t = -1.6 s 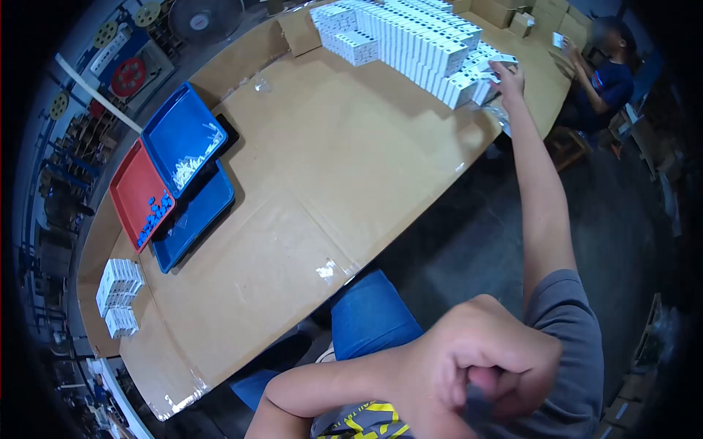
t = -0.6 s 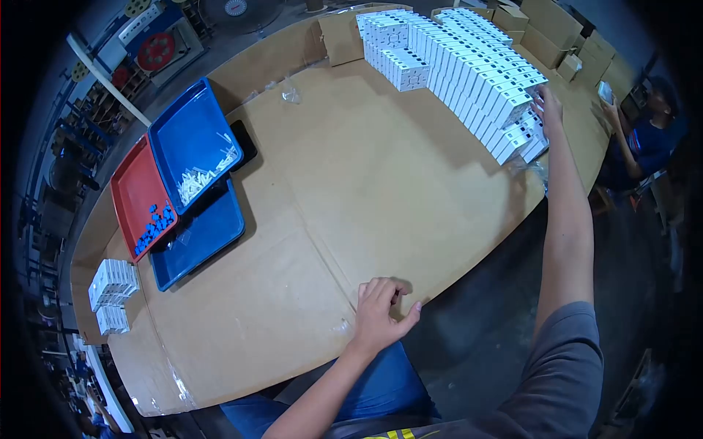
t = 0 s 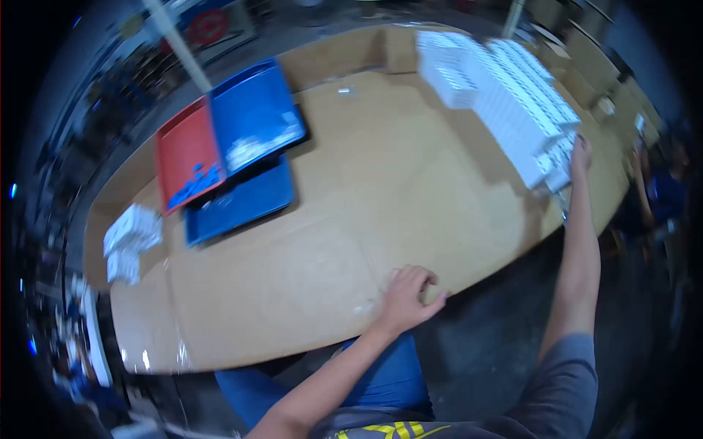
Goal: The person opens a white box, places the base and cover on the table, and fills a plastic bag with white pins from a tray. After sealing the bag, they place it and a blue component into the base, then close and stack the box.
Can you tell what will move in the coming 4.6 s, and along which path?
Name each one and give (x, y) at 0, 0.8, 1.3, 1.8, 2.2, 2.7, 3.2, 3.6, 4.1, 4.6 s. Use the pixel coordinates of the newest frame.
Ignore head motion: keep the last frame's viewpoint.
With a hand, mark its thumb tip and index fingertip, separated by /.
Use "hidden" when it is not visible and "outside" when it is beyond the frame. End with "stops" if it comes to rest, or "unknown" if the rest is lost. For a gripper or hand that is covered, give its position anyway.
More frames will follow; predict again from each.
white box base: hidden (110, 244) (110, 244) (110, 244) (108, 247) (66, 292) (153, 330) (255, 363) (264, 370) (258, 379)
white box cover: hidden (107, 242) (107, 242) (107, 242) (105, 246) (65, 290) (153, 331) (257, 365) (267, 371) (260, 381)
left hand: (443, 294)/(432, 283) (236, 320)/(235, 313) (145, 331)/(141, 330) (147, 328)/(142, 328) (147, 327)/(142, 327) (148, 327)/(143, 327) (147, 327)/(140, 324) (239, 362)/(262, 346) (251, 366)/(275, 354) (242, 374)/(268, 363)
right hand: (578, 136)/(578, 132) (334, 356)/(326, 348) (127, 273)/(124, 263) (105, 246)/(102, 234) (109, 255)/(105, 239) (77, 295)/(54, 287) (174, 333)/(144, 347) (275, 370)/(236, 362) (269, 390)/(248, 361) (260, 403)/(244, 366)

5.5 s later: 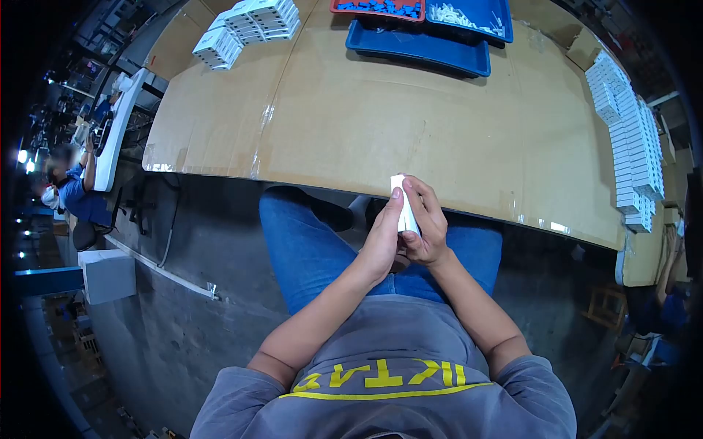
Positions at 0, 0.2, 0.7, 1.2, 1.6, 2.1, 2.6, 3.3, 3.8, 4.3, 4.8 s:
white box base: (401, 204) (399, 204) (378, 196) (374, 190) (374, 194) (380, 195) (372, 213) (370, 212) (382, 215) (387, 222) (391, 195)
white box cover: (408, 207) (408, 208) (389, 197) (382, 192) (383, 196) (389, 195) (380, 211) (381, 208) (393, 214) (397, 222) (402, 196)
left hand: (393, 190)/(415, 197) (392, 192)/(415, 199) (373, 185)/(387, 174) (373, 193)/(368, 165) (374, 198)/(370, 167) (386, 208)/(370, 161) (382, 242)/(363, 175) (367, 242)/(361, 173) (363, 189)/(397, 187) (371, 195)/(404, 197) (402, 201)/(392, 175)
right hand: (403, 235)/(404, 182) (407, 235)/(405, 182) (396, 217)/(402, 174) (384, 222)/(387, 189) (386, 223)/(387, 190) (401, 206)/(396, 182) (373, 223)/(378, 188) (381, 217)/(376, 190) (385, 250)/(387, 192) (385, 253)/(393, 200) (419, 199)/(407, 176)

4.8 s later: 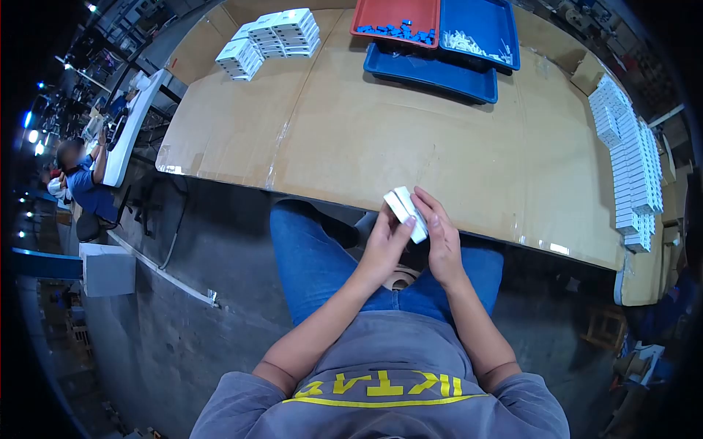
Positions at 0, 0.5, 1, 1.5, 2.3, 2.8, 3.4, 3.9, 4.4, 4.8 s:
white box base: (401, 212) (394, 207) (392, 211) (395, 213) (382, 204) (381, 211) (392, 218) (383, 234) (385, 209) (393, 228)
white box cover: (412, 213) (403, 206) (402, 210) (405, 214) (392, 208) (393, 214) (400, 218) (392, 231) (395, 211) (404, 228)
left hand: (411, 218)/(402, 194) (402, 210)/(397, 191) (397, 215)/(401, 200) (409, 240)/(385, 182) (380, 209)/(377, 177) (373, 217)/(378, 182) (405, 240)/(374, 181) (379, 255)/(381, 203) (390, 229)/(378, 178) (372, 203)/(409, 207)
right hand: (428, 216)/(417, 195) (411, 232)/(411, 205) (413, 233)/(410, 212) (416, 217)/(408, 210) (390, 238)/(394, 207) (393, 241)/(398, 210) (399, 223)/(398, 204) (389, 240)/(391, 211) (399, 229)/(401, 201) (393, 261)/(399, 210)

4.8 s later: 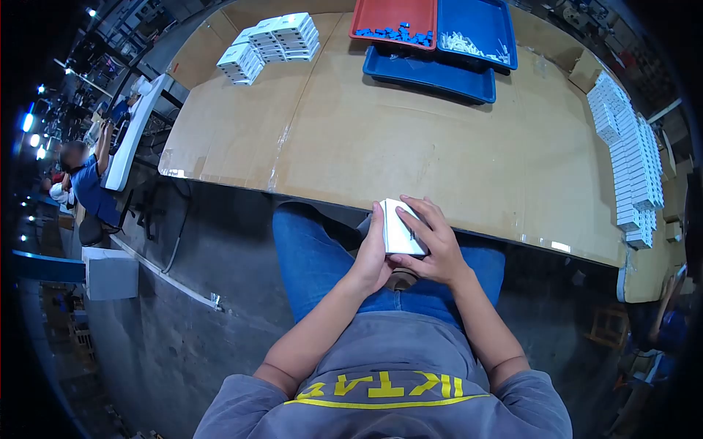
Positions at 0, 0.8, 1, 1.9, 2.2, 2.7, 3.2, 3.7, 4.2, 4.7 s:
white box base: (393, 227) (411, 216) (381, 212) (387, 207) (384, 202) (398, 214) (408, 214) (391, 207) (392, 211) (395, 218)
white box cover: (404, 227) (420, 215) (392, 212) (398, 209) (394, 205) (407, 214) (415, 215) (399, 209) (401, 214) (404, 217)
left hand: (373, 203)/(409, 206) (402, 215)/(400, 191) (370, 202)/(387, 192) (387, 203)/(401, 204) (383, 195)/(400, 203) (400, 215)/(390, 182) (406, 220)/(397, 177) (385, 218)/(387, 179) (392, 225)/(383, 176) (414, 237)/(386, 182)
right hand: (394, 259)/(399, 209) (444, 212)/(416, 193) (404, 233)/(401, 203) (405, 233)/(406, 208) (405, 228)/(402, 209) (417, 216)/(409, 206) (412, 222)/(415, 197) (395, 237)/(404, 205) (412, 218)/(405, 200) (400, 222)/(401, 203)

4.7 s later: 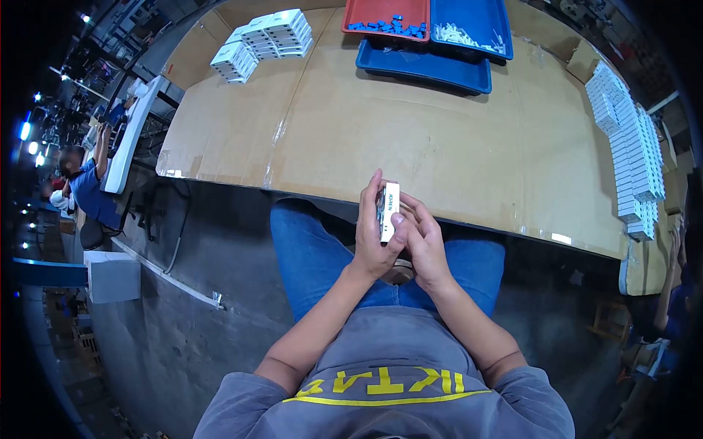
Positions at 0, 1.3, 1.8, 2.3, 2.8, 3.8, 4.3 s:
white box base: (389, 211) (376, 244) (374, 224) (382, 229) (385, 204) stops
white box cover: (398, 210) (388, 233) (384, 223) (392, 229) (396, 207) (394, 201) (395, 202)
left hand: (408, 230)/(379, 175) (385, 286)/(362, 202) (351, 200)/(387, 196) (364, 201)/(398, 204) (388, 202)/(371, 180) (386, 202)/(388, 192) (389, 199)/(391, 193)
right hand: (394, 215)/(395, 196) (391, 245)/(388, 204) (384, 254)/(383, 206) (383, 258)/(386, 213) (411, 219)/(402, 192) (399, 228)/(400, 206) (405, 216)/(400, 203)

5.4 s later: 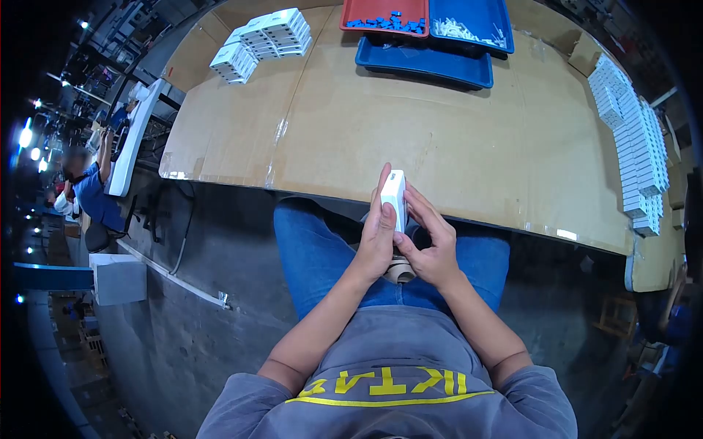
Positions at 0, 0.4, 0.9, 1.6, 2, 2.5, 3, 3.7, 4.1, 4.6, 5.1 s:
white box base: (392, 198) (389, 204) (389, 208) (389, 215) (390, 215) (392, 219) (375, 164) (385, 125) (382, 120) stops
white box cover: (401, 201) (401, 205) (397, 207) (400, 212) (400, 215) (405, 218) (433, 155) (432, 125) (426, 124) stops
small clear plastic bag: hidden hidden hidden hidden hidden hidden hidden (399, 48) (399, 48) (390, 48) (395, 101)
left hand: (384, 202)/(389, 169) (384, 207)/(390, 174) (404, 227)/(381, 170) (383, 236)/(380, 177) (369, 184)/(410, 188) (374, 188)/(412, 198) (360, 154)/(369, 138) (399, 155)/(398, 133) (400, 154)/(392, 122) (400, 153)/(383, 118) (374, 129)/(367, 111)
right hand: (394, 235)/(407, 193) (398, 235)/(406, 196) (395, 218)/(398, 188) (397, 218)/(395, 192) (385, 246)/(392, 191) (393, 244)/(402, 186) (443, 166)/(447, 160) (431, 149)/(436, 136) (406, 70)/(407, 68) (387, 50)/(395, 50) (404, 102)/(402, 89)

